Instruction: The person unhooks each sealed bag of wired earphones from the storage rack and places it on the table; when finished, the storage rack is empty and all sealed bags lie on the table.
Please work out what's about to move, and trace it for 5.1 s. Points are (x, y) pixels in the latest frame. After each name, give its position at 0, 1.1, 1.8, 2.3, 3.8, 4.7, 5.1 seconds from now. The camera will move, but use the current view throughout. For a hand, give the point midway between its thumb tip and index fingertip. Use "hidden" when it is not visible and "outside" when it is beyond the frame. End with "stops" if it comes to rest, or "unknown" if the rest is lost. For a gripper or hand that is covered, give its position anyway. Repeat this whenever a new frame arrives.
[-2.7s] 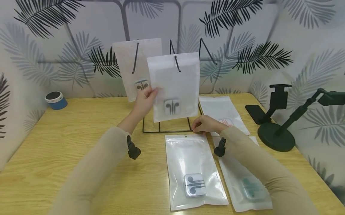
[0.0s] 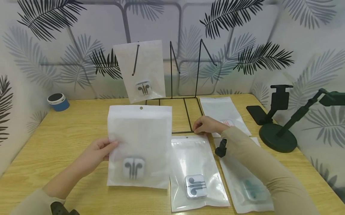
white sealed bag with dark earphones: (139, 146) (134, 166) (137, 171) stops
left hand: (127, 141) (122, 157) (123, 163) (122, 164) (128, 74) (130, 78) (131, 79)

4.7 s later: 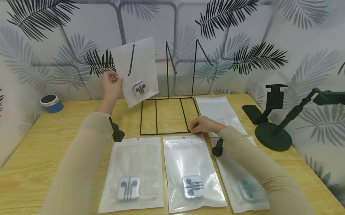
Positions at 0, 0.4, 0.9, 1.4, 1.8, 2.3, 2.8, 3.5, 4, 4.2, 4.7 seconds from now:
white sealed bag with dark earphones: (136, 72) (137, 73) (135, 74) (136, 75) (135, 77) (135, 83) (134, 90) (132, 100) (130, 108) (129, 111) (126, 118)
left hand: (125, 78) (127, 79) (126, 77) (127, 78) (126, 80) (125, 83) (123, 89) (119, 98) (116, 105) (115, 107) (110, 113)

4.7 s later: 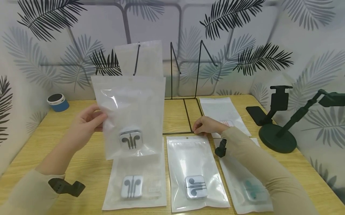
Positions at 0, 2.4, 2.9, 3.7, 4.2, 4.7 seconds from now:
white sealed bag with dark earphones: (131, 117) (77, 174) (77, 175) (76, 175) (63, 171) (63, 171)
left hand: (115, 113) (66, 160) (68, 163) (71, 153) (103, 109) (121, 80)

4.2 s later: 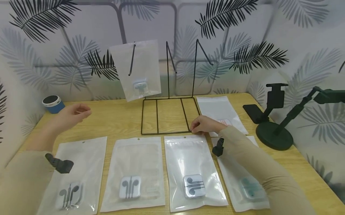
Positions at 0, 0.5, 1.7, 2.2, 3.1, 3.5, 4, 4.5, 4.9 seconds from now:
white sealed bag with light blue earphones: (136, 70) (136, 70) (137, 71) (137, 72) (134, 75) (135, 76) (134, 80) (135, 84) (135, 89)
left hand: (99, 110) (117, 80) (131, 83) (130, 85) (124, 82) (124, 83) (124, 87) (125, 91) (125, 95)

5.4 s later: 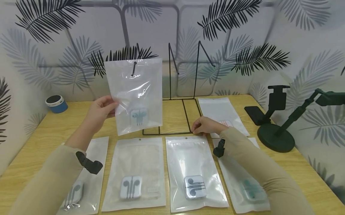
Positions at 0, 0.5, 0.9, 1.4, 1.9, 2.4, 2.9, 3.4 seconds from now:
white sealed bag with light blue earphones: (135, 96) (134, 104) (132, 110) (117, 107) (89, 97) (89, 100) (105, 104) (113, 109)
left hand: (125, 102) (122, 109) (120, 114) (106, 114) (83, 110) (81, 109) (96, 107) (102, 108)

